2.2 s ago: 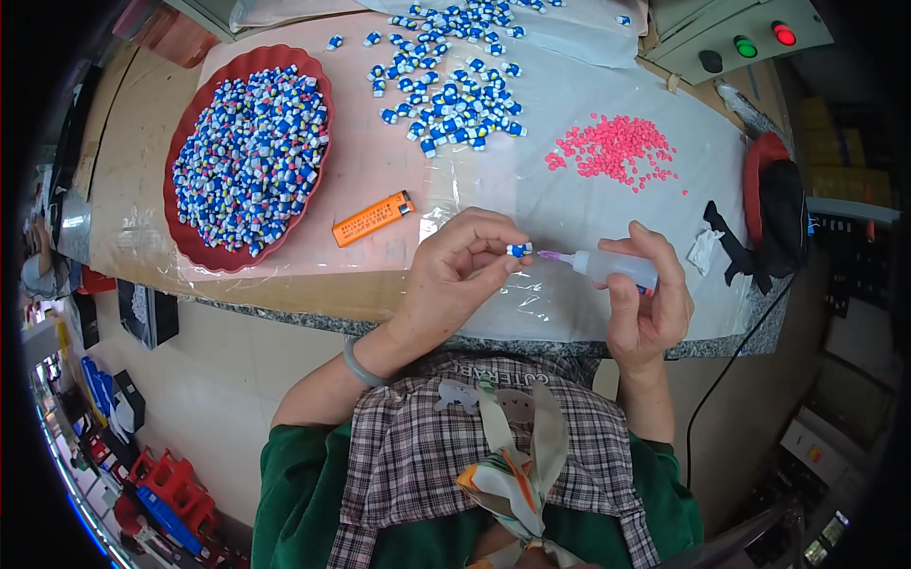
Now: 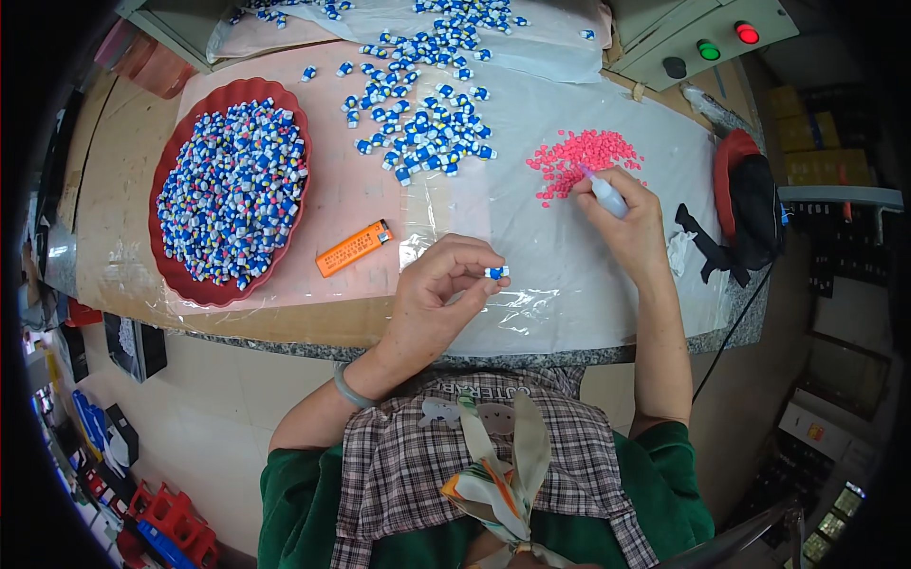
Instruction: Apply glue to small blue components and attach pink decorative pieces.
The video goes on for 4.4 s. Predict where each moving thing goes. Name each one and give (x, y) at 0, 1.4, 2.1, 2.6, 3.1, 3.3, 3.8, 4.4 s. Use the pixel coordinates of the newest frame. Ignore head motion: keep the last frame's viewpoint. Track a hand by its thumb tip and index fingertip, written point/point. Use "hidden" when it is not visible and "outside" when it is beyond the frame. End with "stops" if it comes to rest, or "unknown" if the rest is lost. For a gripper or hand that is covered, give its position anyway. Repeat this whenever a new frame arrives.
small glue bottle with purple nozzle: (606, 195) (570, 272) (549, 275) (569, 258) (562, 259) (567, 258) (600, 247) (599, 270)
small blue and white component: (497, 272) (502, 274) (506, 283) (462, 262) (458, 262) (457, 261) (453, 261) (462, 279)
left hand: (491, 284)/(499, 260) (495, 283)/(505, 261) (498, 290)/(511, 273) (470, 271)/(483, 252) (412, 178)/(396, 167) (425, 190)/(413, 175) (484, 255)/(497, 248) (499, 279)/(507, 259)
right hand: (579, 201)/(581, 188) (530, 282)/(529, 274) (516, 281)/(527, 251) (532, 268)/(539, 239) (528, 264)/(533, 253) (535, 262)/(541, 244) (588, 251)/(595, 223) (608, 266)/(612, 220)

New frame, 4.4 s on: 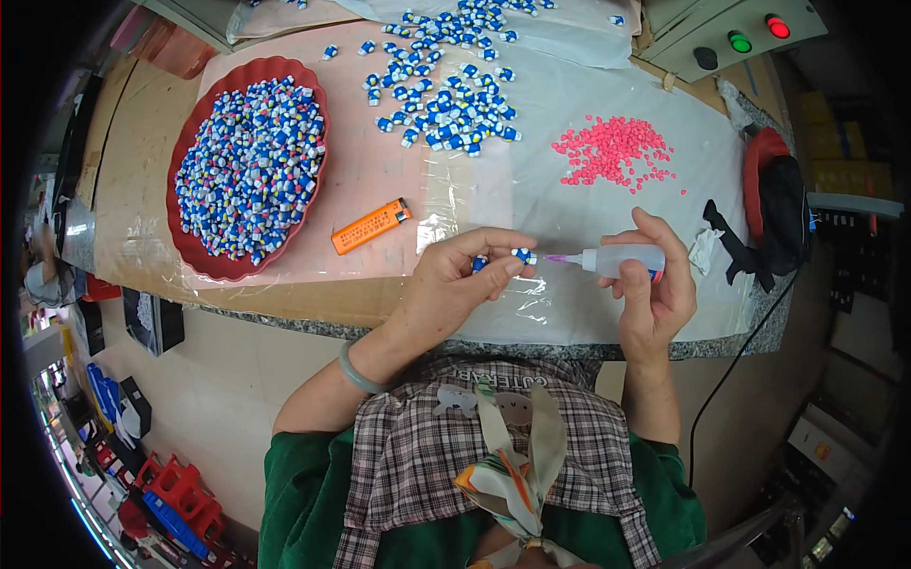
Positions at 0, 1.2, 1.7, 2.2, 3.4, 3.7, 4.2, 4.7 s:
small glue bottle with purple nozzle: (622, 260) (609, 277) (626, 220) (581, 192) (577, 248) (573, 250) (570, 247) (589, 247)
left hand: (518, 264)/(528, 245) (519, 272)/(532, 245) (517, 272)/(527, 248) (517, 273)/(528, 250) (520, 264)/(527, 241) (519, 264)/(524, 240) (517, 261)/(521, 241) (475, 168)/(469, 154)
right hand: (631, 257)/(638, 209) (588, 282)/(624, 235) (604, 231)/(619, 207) (575, 190)/(579, 174) (543, 255)/(545, 252) (537, 255)/(541, 254) (531, 254)/(538, 248) (552, 254)/(560, 245)

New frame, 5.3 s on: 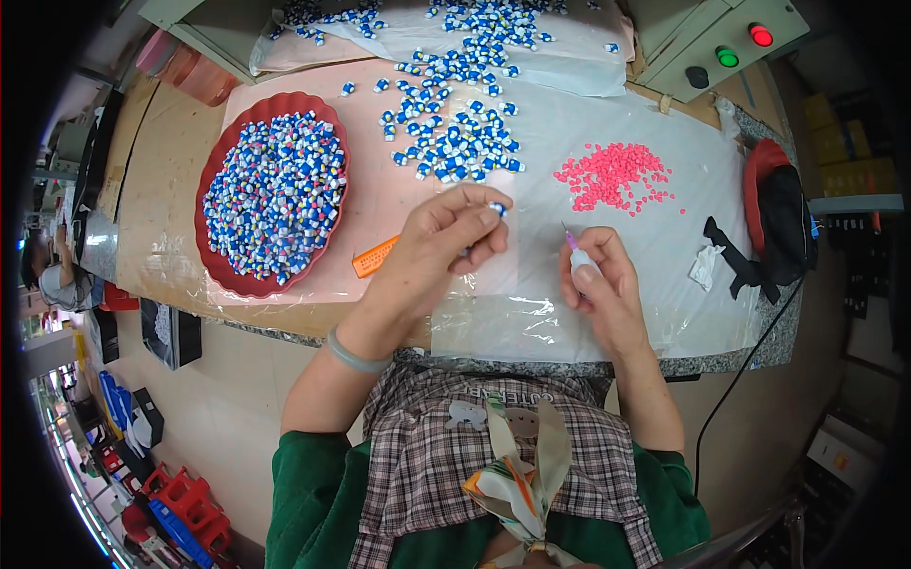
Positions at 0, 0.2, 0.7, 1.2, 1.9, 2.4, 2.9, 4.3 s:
small glue bottle with purple nozzle: (584, 266) (591, 265) (626, 262) (619, 289) (605, 291) (627, 284) (630, 238) (621, 228)
small blue and white component: hidden (479, 273) (486, 278) (488, 285) stops
small blue and white component: (497, 209) (506, 241) (520, 270) (529, 275) stops
left hand: (494, 214)/(509, 208) (498, 242)/(520, 229) (516, 274)/(529, 259) (523, 281)/(534, 261) stops
right hand: (572, 270)/(576, 253) (588, 265)/(589, 244) (611, 263)/(629, 230) (619, 291)/(640, 240) (595, 296)/(624, 246) (622, 284)/(640, 249) (610, 238)/(618, 213) (593, 240)/(598, 235)

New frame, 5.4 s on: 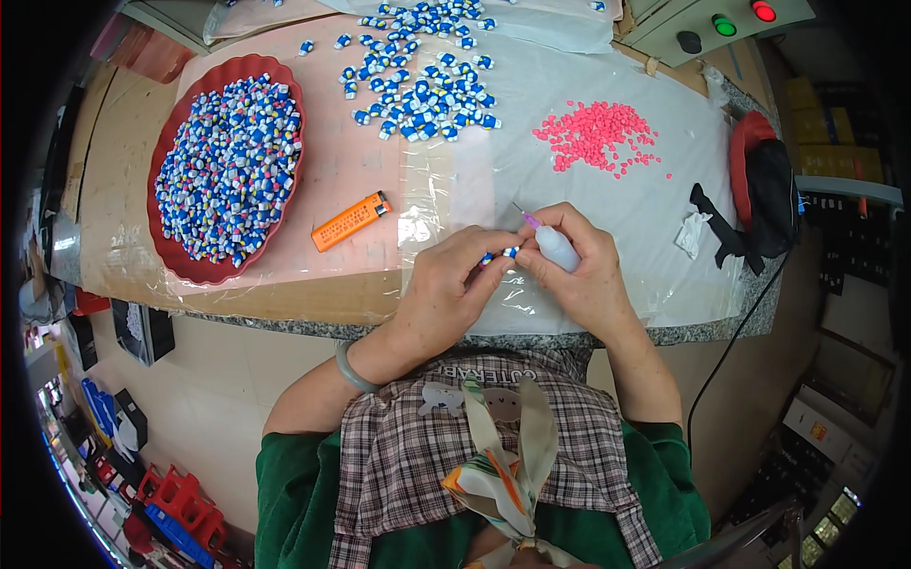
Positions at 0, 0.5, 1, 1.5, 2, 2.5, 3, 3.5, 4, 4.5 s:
small glue bottle with purple nozzle: (554, 246) (582, 228) (574, 233) (560, 238) (559, 243) (618, 237) (605, 261) (596, 267) (635, 221) (607, 185)
small blue and white component: (511, 252) (472, 227) hidden hidden hidden hidden hidden hidden hidden hidden
small blue and white component: (490, 122) (490, 122) (501, 173) (513, 232) (505, 244) (507, 245) stops
left hand: (509, 261)/(520, 238) (466, 196)/(486, 208) (477, 129)/(482, 119) (498, 234)/(502, 223) (498, 237)/(514, 227) (501, 256)/(512, 232) (502, 263)/(514, 236) stops
right hand: (521, 257)/(532, 230) (543, 233)/(550, 216) (537, 240)/(542, 229) (522, 236)/(528, 213) (538, 254)/(549, 213) (612, 233)/(621, 204) (583, 267)/(619, 221) (567, 275)/(608, 232) (629, 229)/(633, 198) (586, 191)/(593, 168)

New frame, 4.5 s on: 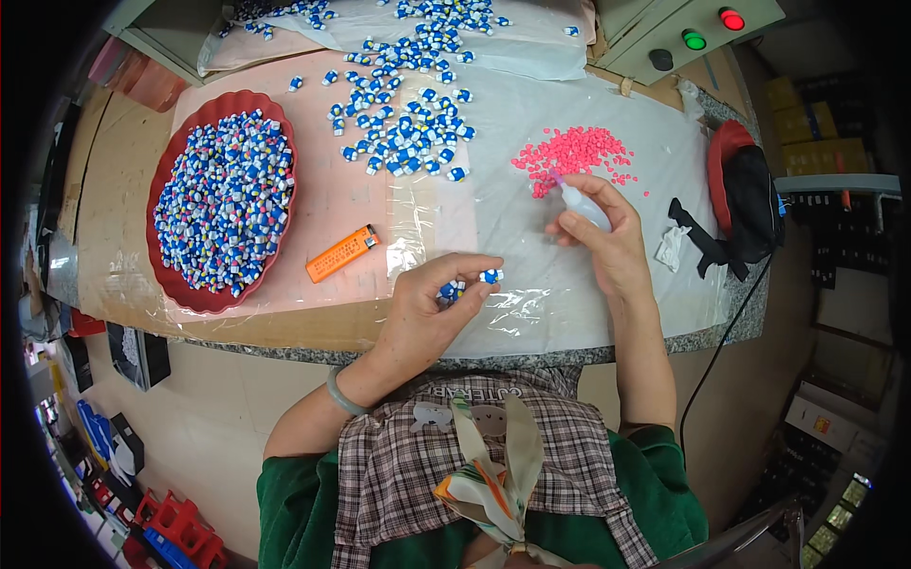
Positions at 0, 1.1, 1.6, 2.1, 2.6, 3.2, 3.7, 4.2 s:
small glue bottle with purple nozzle: (584, 208) (556, 202) (561, 256) (540, 274) (543, 255) (556, 256) (571, 254) (589, 264)
small blue and white component: (455, 174) (455, 174) (455, 174) (455, 174) (455, 174) (456, 175) (475, 254) (488, 277)
tiny pink decorative piece: hidden hidden (521, 267) (511, 270) (500, 273) hidden hidden hidden
left hand: (485, 289)/(495, 265) (486, 288)/(496, 265) (488, 289)/(501, 264) (490, 294)/(506, 268) (483, 282)/(497, 267) (451, 186)/(455, 166) (468, 253)/(483, 245) (486, 288)/(493, 266)
right hand: (563, 215)/(570, 192) (548, 205)/(552, 194) (527, 269)/(537, 260) (512, 285)/(522, 265) (507, 271)/(521, 242) (523, 266)/(531, 256) (569, 254)/(568, 234) (594, 256)/(598, 210)

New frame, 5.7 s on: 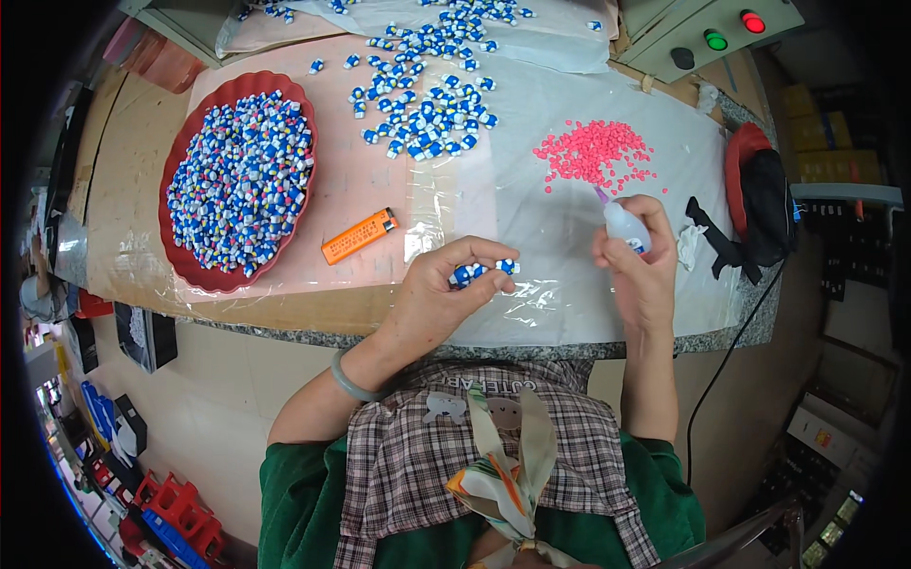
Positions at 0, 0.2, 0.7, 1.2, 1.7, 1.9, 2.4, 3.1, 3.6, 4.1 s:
small glue bottle with purple nozzle: (625, 226) (604, 219) (563, 191) (574, 192) (573, 251) (566, 258) (559, 253) (586, 238) (576, 234) (572, 240)
left hand: (502, 280)/(511, 259) (501, 281)/(511, 260) (502, 285)/(511, 264) (502, 283)/(512, 262) (505, 279)/(513, 259) (509, 283)/(516, 262) (509, 287)/(519, 263) (445, 241)/(463, 237) (355, 165)/(362, 148) (417, 148)/(429, 132)
right hand: (610, 237)/(619, 204) (579, 223)/(589, 196) (553, 192)/(563, 179) (553, 201)/(559, 195) (531, 269)/(545, 258) (527, 276)/(542, 267) (521, 274)/(536, 263) (556, 245)/(560, 241) (548, 240)/(552, 238) (543, 246)/(548, 246)

